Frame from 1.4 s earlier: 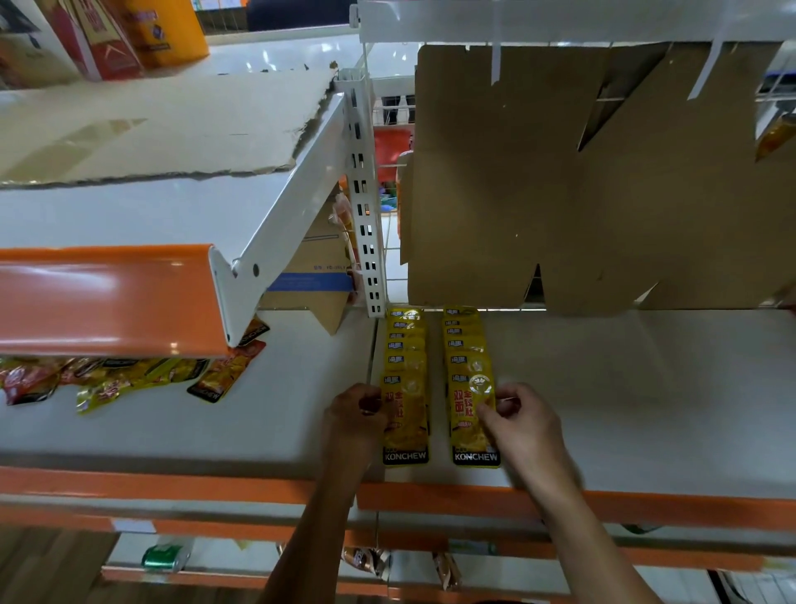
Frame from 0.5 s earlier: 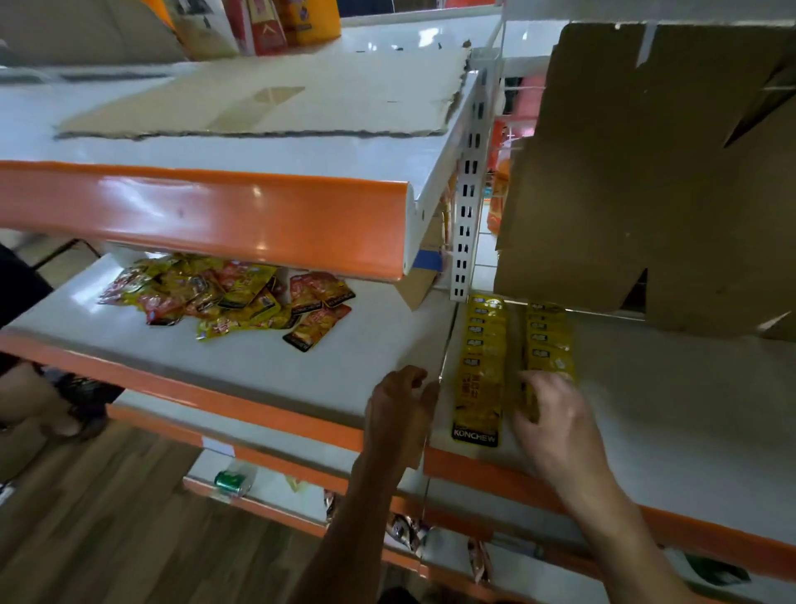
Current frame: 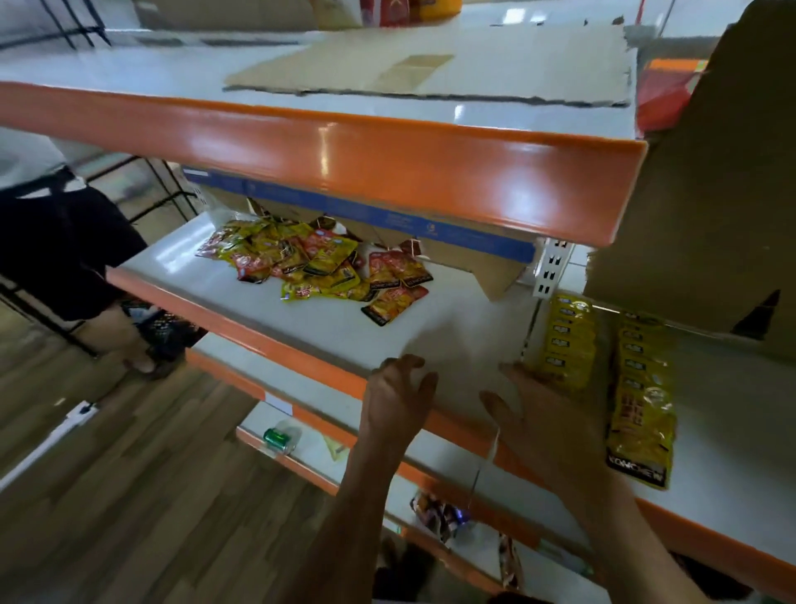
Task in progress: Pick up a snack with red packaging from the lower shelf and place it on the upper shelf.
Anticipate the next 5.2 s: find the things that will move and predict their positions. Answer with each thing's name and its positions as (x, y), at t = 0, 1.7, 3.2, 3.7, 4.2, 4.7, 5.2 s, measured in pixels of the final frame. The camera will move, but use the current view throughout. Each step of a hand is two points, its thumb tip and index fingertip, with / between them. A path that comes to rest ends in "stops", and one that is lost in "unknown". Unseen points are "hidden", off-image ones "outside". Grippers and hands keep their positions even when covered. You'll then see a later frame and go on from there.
red snack packet: (383, 269) hidden (431, 335) (537, 441) outside outside outside
red snack packet: (394, 303) (389, 309) (475, 391) (593, 562) outside outside outside
left hand: (432, 370)/(423, 357) (386, 280)/(377, 259) (433, 338)/(440, 336) (531, 446)/(546, 445) outside outside outside
right hand: (486, 387)/(500, 359) (382, 320)/(415, 311) (488, 401)/(475, 399) (598, 551)/(593, 559) outside outside outside

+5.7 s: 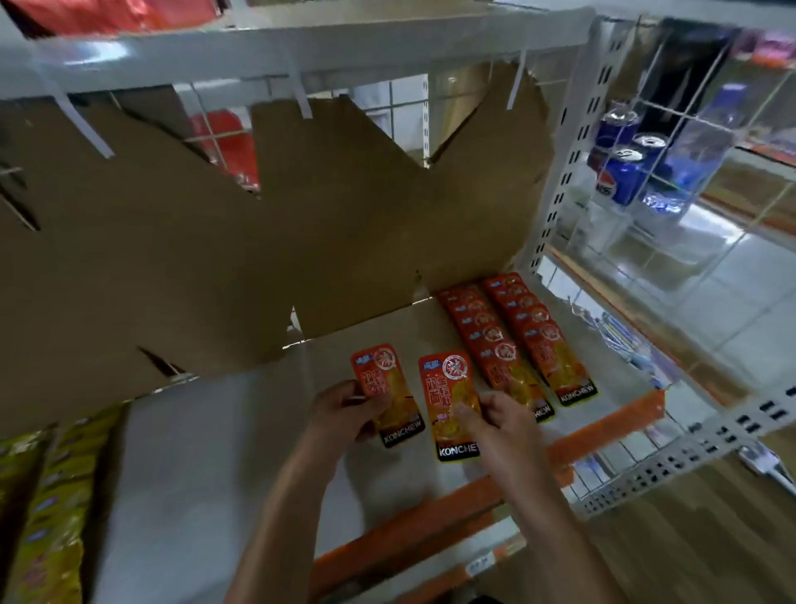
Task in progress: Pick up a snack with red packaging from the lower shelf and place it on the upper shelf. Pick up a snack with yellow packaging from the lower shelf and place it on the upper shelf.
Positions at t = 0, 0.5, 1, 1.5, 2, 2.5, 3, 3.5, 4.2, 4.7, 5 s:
red snack packet: (387, 395) (387, 376) (380, 351) (377, 346) (371, 329) (362, 332) (371, 330) (370, 328) (375, 344) stops
red snack packet: (451, 403) (439, 364) (422, 339) (410, 336) (408, 325) (407, 322) (416, 320) (416, 319) (423, 324) stops
left hand: (389, 399)/(384, 391) (385, 381)/(385, 380) (379, 348)/(370, 368) (362, 340)/(360, 344) (393, 359)/(384, 345) (380, 352)/(370, 344) (389, 348)/(381, 344) (389, 346)/(379, 341) (368, 368)/(340, 346) (324, 438)/(268, 424) (274, 558)/(190, 564)
right hand: (456, 403)/(458, 400) (448, 357)/(448, 356) (436, 333)/(440, 346) (427, 325)/(429, 325) (418, 334)/(418, 329) (414, 348)/(418, 338) (425, 355)/(428, 347) (423, 347)/(425, 335) (381, 374)/(392, 329) (347, 453)/(331, 388) (308, 567)/(269, 493)

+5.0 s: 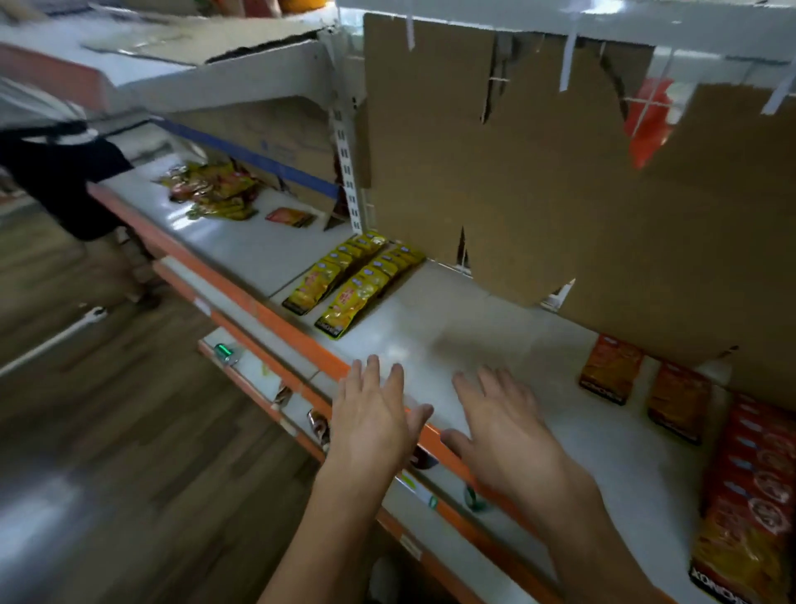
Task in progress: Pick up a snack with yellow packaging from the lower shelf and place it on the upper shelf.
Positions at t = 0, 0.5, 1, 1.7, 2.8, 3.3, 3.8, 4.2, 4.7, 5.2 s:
yellow snack packet: hidden hidden hidden (223, 185) (223, 185) (223, 185) (223, 179) (196, 169) (176, 176) (170, 172)
yellow snack packet: hidden hidden hidden (210, 212) (210, 212) (210, 212) (210, 212) (210, 212) (199, 209) (184, 215)
left hand: (429, 397)/(396, 354) (251, 421)/(214, 391) (101, 396)/(74, 380) (65, 304)/(46, 292) (172, 205)/(176, 198) unknown
right hand: (439, 422)/(455, 366) (277, 443)/(275, 378) (137, 393)/(143, 339) (84, 316)/(95, 276) (185, 203)/(210, 197) (195, 207)/(225, 210) (206, 223)/(228, 203) (199, 212)/(208, 199) (184, 208)/(199, 192) (162, 215)/(188, 203)

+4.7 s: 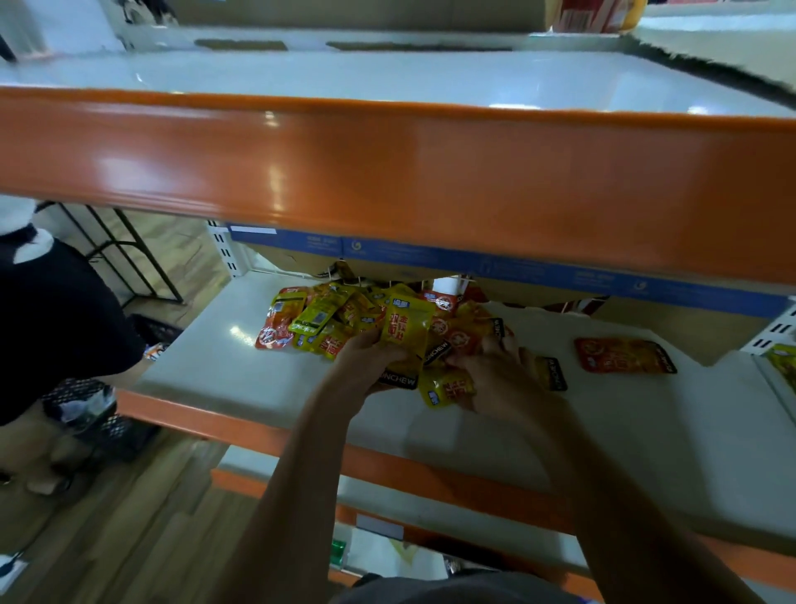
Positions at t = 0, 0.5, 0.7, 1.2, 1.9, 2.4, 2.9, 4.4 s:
yellow snack packet: (404, 339) (402, 337) (402, 343) (394, 347) (389, 360) (408, 372) (520, 398) outside
yellow snack packet: (448, 385) (429, 405) (428, 409) (429, 414) (440, 416) (496, 401) (633, 443) outside
left hand: (408, 354)/(409, 337) (410, 351)/(409, 338) (411, 356)/(408, 342) (398, 364)/(399, 349) (393, 376)/(392, 356) (409, 369)/(410, 355) (520, 398)/(522, 387) outside
right hand: (448, 397)/(442, 354) (418, 429)/(431, 382) (434, 422)/(429, 391) (438, 427)/(448, 391) (422, 432)/(447, 396) (499, 392)/(498, 394) (648, 433)/(649, 427) outside

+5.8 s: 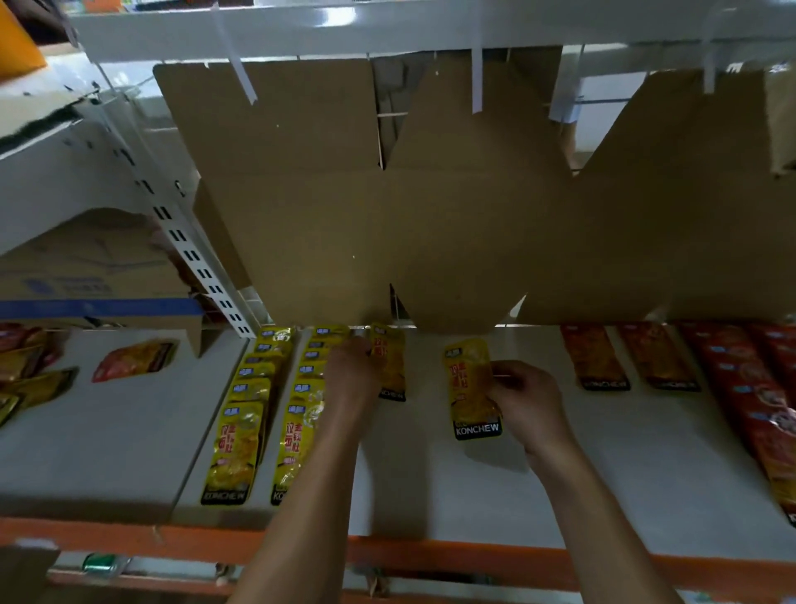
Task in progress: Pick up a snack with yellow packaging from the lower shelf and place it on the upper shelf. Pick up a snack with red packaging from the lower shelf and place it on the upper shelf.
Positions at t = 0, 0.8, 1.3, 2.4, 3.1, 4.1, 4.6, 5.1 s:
yellow snack packet: (387, 362) (388, 348) (385, 345) (386, 344) (386, 359) (386, 359) hidden hidden
yellow snack packet: (471, 387) (454, 371) (444, 366) (440, 361) (444, 366) (444, 366) hidden hidden
left hand: (372, 355)/(371, 369) (396, 359)/(386, 361) (391, 372)/(384, 373) (394, 376)/(380, 366) (405, 397)/(382, 376) (97, 557)/(89, 530) outside outside
right hand: (480, 376)/(479, 371) (460, 352)/(459, 354) (454, 349)/(460, 359) (438, 354)/(456, 359) (419, 406)/(440, 368) (92, 578)/(146, 473) outside outside

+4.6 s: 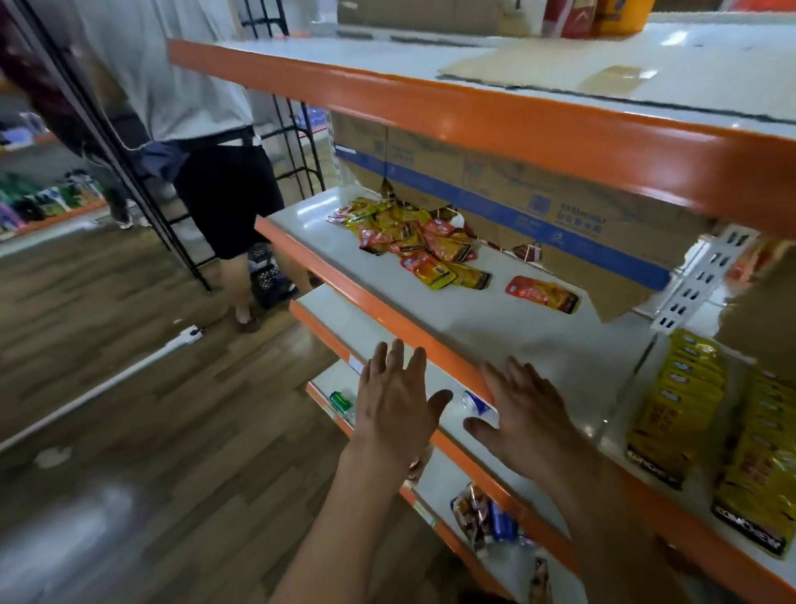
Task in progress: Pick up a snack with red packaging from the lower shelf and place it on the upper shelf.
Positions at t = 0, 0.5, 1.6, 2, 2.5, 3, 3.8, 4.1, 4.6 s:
red snack packet: hidden (390, 237) (390, 237) (390, 237) (395, 235) (379, 228) (389, 247) (406, 259) (439, 295)
red snack packet: (420, 263) (420, 263) (420, 263) (420, 263) (413, 265) (408, 261) (432, 274) (432, 281) (440, 337)
left hand: (450, 386)/(420, 338) (373, 331)/(348, 302) (369, 244)/(364, 237) (368, 234)/(361, 221) (377, 241)/(367, 220) (366, 226)/(368, 221) (375, 240)/(391, 235) (391, 248)/(403, 245) (424, 281)/(435, 277)
right hand: (463, 410)/(486, 351) (384, 341)/(400, 297) (410, 274)/(433, 260) (401, 278)/(428, 272) (389, 275)/(424, 266) (387, 264)/(411, 270) (428, 258)/(430, 262) (430, 272)/(430, 271) (440, 334)/(445, 337)

